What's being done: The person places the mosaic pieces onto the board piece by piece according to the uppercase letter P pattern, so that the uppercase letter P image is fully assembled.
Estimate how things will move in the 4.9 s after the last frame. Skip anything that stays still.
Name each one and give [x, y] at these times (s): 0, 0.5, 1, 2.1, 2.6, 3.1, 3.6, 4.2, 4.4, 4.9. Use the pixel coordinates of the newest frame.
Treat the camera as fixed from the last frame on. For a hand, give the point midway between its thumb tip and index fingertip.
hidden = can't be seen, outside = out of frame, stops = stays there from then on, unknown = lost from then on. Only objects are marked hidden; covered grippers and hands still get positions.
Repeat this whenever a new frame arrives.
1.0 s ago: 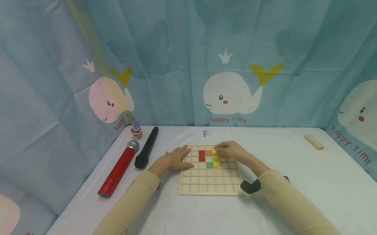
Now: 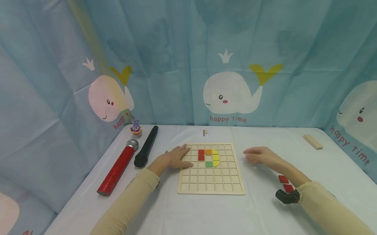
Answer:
red square mosaic tile: [283, 179] [283, 179] [283, 179] [284, 179] [285, 177] [287, 177] [288, 174] [280, 169] [275, 169] [267, 167]
right hand: [243, 155] [253, 158] [261, 163] [275, 176] [278, 177] [279, 176] [281, 175] [277, 169] [274, 168] [265, 166]

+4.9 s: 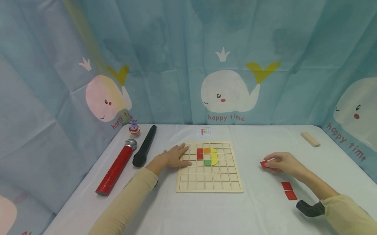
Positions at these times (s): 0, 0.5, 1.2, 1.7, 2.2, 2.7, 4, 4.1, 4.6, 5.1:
red square mosaic tile: [265, 165] [255, 164] [242, 163] [233, 163] [225, 162] [218, 161] [205, 163] [204, 163] [201, 162] [201, 162]
right hand: [263, 164] [252, 163] [239, 163] [230, 162] [222, 161] [215, 160] [202, 163] [201, 163] [198, 162] [198, 161]

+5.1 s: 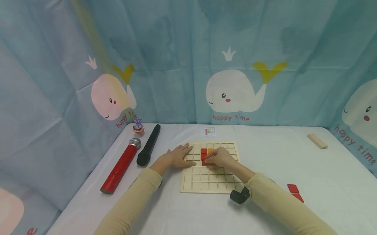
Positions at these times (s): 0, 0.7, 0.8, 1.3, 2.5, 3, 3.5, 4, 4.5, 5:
right hand: [202, 161] [202, 160] [202, 160] [205, 158] [237, 163] [249, 164] [261, 170] [272, 179] [282, 185] [286, 186]

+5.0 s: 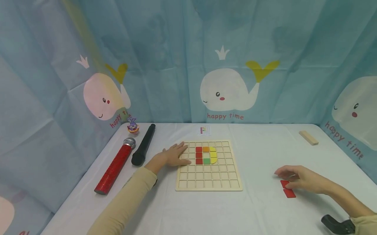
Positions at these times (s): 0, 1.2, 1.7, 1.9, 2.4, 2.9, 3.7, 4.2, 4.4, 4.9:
red square mosaic tile: [286, 184] [292, 176] [286, 168] [280, 166] [267, 165] [252, 165] [225, 167] [212, 167] [208, 168] [202, 168]
right hand: [279, 182] [283, 176] [283, 165] [278, 163] [266, 164] [251, 165] [222, 167] [209, 167] [205, 167] [199, 168]

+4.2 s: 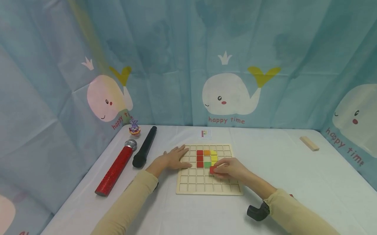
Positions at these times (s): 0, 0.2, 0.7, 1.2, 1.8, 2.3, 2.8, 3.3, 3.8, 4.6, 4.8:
red square mosaic tile: [213, 170] [209, 171] [203, 171] [201, 171] stops
right hand: [210, 170] [206, 170] [200, 170] [197, 171] [196, 170] [199, 167] [208, 161] [229, 160] [248, 165] [267, 184] [271, 189]

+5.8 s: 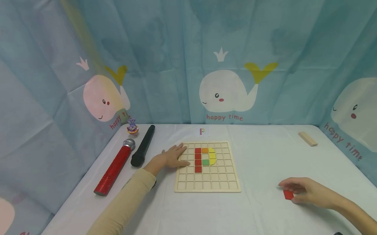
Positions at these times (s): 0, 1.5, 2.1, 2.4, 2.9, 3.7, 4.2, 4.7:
red square mosaic tile: [289, 195] [285, 187] [269, 176] [264, 178] [259, 176] [248, 174] [239, 174] [230, 173]
right hand: [283, 194] [280, 186] [267, 175] [261, 177] [257, 174] [245, 172] [236, 172] [227, 172]

